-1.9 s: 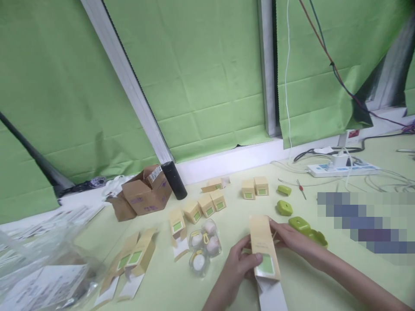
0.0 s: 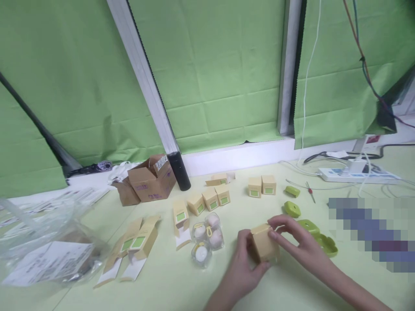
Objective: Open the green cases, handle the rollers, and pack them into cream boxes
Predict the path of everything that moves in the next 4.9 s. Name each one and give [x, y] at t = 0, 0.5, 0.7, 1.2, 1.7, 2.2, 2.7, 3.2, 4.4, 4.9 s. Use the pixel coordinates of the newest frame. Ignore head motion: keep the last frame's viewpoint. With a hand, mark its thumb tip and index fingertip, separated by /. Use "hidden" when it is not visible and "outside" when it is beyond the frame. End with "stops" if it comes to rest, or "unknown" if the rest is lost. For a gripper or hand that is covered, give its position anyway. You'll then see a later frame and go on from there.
cream box with green label: [264, 243] [265, 244] [266, 245] [267, 246] [268, 246] [252, 204] [247, 199] stops
green case shell: [292, 209] [292, 209] [292, 209] [292, 209] [292, 209] [292, 209] [265, 218] [261, 237] [248, 234] [257, 237]
small yellow loop strap: [209, 232] [209, 232] [209, 232] [209, 232] [209, 232] [209, 232] [208, 231] [249, 230] [263, 232] hidden
left hand: [269, 265]/[255, 235] [269, 266]/[257, 238] [269, 266]/[257, 237] [269, 267]/[254, 231] [268, 269]/[251, 227] [250, 217]/[248, 197] [206, 234]/[208, 232] [250, 233]/[247, 235] [250, 236]/[247, 231] [253, 241]/[258, 233]
right hand: [272, 233]/[269, 226] [278, 242]/[269, 236] [274, 235]/[269, 233] [265, 228]/[267, 234] [265, 229]/[266, 234] [282, 207]/[284, 200] [264, 224]/[264, 214] [262, 249]/[259, 229] [265, 234]/[265, 233] [263, 237]/[263, 243]

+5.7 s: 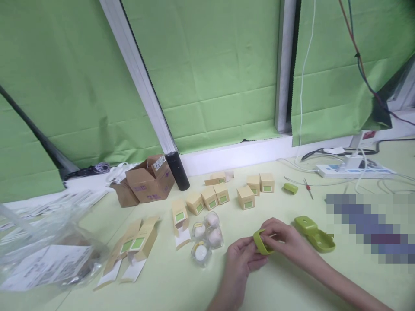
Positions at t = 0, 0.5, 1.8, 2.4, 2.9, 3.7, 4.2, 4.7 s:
green case shell: [262, 242] [266, 251] [290, 300] [243, 230] [249, 236] [249, 254] hidden hidden
pale pink roller ball: [215, 237] [215, 237] [273, 220] [275, 215] [255, 230] [256, 248] [260, 257] [258, 258]
clear plastic cover: [215, 241] [215, 241] [266, 210] [264, 219] stops
left hand: [258, 241]/[262, 242] [261, 246]/[257, 253] outside/[296, 297] [234, 229]/[239, 224] [242, 233]/[244, 224] [249, 240]/[257, 241] [253, 251]/[256, 248] [253, 252]/[252, 245]
right hand: [260, 235]/[263, 244] [265, 265]/[259, 245] [268, 207]/[258, 216] [264, 216]/[262, 209] [256, 236]/[251, 223] [257, 254]/[242, 244] [260, 262]/[242, 252] [260, 265]/[251, 264]

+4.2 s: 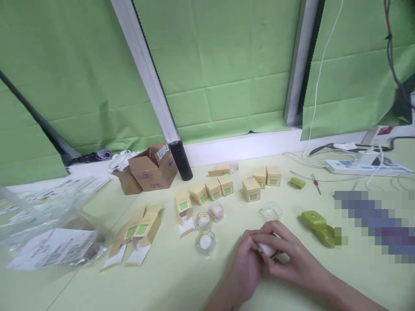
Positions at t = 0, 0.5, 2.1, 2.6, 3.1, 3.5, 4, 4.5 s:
cream box with green label: [184, 206] [184, 206] [184, 206] [184, 206] [177, 193] [267, 231] [272, 241] [245, 226]
green case shell: hidden hidden [274, 215] [274, 226] [275, 228] [284, 197] hidden hidden
clear plastic cover: [271, 212] [271, 212] [271, 223] [274, 214] [276, 204] [278, 195] hidden hidden
small yellow loop strap: hidden hidden hidden [275, 218] [283, 207] [292, 196] hidden hidden
left hand: [260, 242]/[263, 240] [260, 243]/[259, 237] [281, 230]/[273, 211] [246, 220]/[242, 201] [185, 199]/[172, 186] [282, 251]/[258, 207] [286, 249]/[266, 222] [249, 218]/[242, 208]
right hand: [268, 253]/[249, 243] [267, 256]/[258, 255] [279, 223]/[264, 211] [278, 236]/[260, 224] [279, 237]/[261, 223] [283, 199]/[277, 189] [275, 211]/[266, 216] [276, 290]/[251, 256]

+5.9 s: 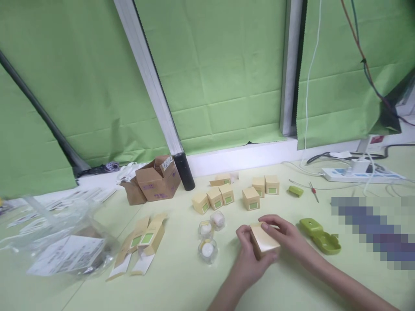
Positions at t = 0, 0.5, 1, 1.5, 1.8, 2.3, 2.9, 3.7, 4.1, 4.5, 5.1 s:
cream box with green label: [265, 239] [265, 243] [266, 243] [212, 208] [188, 216] [190, 213] stops
green case shell: [310, 226] [310, 226] [310, 226] [310, 226] [310, 226] [310, 226] [310, 226] [270, 238] [256, 236] [256, 225] [250, 220]
white roller ball: [207, 250] [207, 250] [207, 250] [207, 250] [207, 250] [215, 252] [274, 241] [294, 251] [283, 234] [291, 225] [289, 227]
clear plastic cover: [207, 254] [207, 254] [207, 254] [207, 254] [207, 254] [216, 257] [253, 225] [245, 232] stops
small yellow loop strap: hidden hidden hidden hidden hidden hidden [251, 220] hidden hidden hidden [278, 244]
left hand: [272, 256]/[255, 234] [277, 258]/[255, 228] [276, 259]/[259, 233] [218, 212]/[207, 202] [191, 210]/[179, 203] [217, 257]/[208, 239] [247, 236]/[260, 224] [274, 243]/[268, 224] [248, 229]/[254, 232] [248, 227]/[254, 227] [251, 225]/[252, 221]
right hand: [264, 224]/[261, 225] [262, 226]/[260, 230] [261, 225]/[258, 232] [280, 208]/[275, 207] [303, 230]/[297, 217] [270, 232]/[260, 220] [267, 221]/[262, 227] [271, 225]/[272, 242] [271, 216]/[267, 220] [278, 209]/[276, 214] [275, 225]/[271, 226]

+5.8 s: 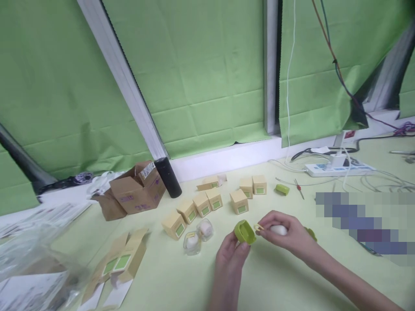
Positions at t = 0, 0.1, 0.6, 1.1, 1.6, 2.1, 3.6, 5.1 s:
green case shell: [244, 232] [248, 234] [253, 239] [255, 242] [253, 252] [264, 262] [252, 266] [251, 248]
white roller ball: [279, 230] [277, 232] [274, 242] [274, 244] [277, 244] [281, 258] [259, 256] [260, 249]
small yellow loop strap: [258, 228] [253, 232] [254, 237] [255, 243] [255, 249] hidden hidden hidden
left hand: [247, 243]/[244, 229] [251, 245]/[248, 230] [258, 253]/[253, 239] [259, 255]/[255, 240] [255, 251]/[253, 253] [250, 249]/[248, 247] [250, 254]/[256, 252] [239, 249]/[238, 227]
right hand: [259, 231]/[258, 229] [255, 232]/[255, 234] [258, 242]/[260, 248] [255, 240]/[258, 248] [260, 257]/[252, 231] [269, 279]/[250, 253] [255, 268]/[246, 249] [258, 256]/[247, 239]

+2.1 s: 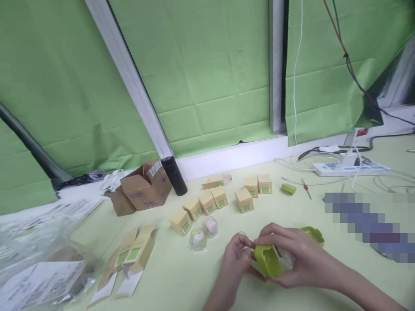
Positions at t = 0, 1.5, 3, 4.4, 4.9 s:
green case shell: [268, 260] [256, 263] [254, 247] [255, 256] [264, 237]
white roller ball: [285, 257] [263, 254] [264, 247] hidden hidden
left hand: [255, 247]/[252, 244] [254, 251]/[260, 250] [244, 246]/[242, 225] [277, 298]/[250, 245] [223, 172]/[221, 169]
right hand: [274, 276]/[254, 250] [260, 265]/[251, 246] [262, 253]/[252, 237] [259, 269]/[241, 249] unknown

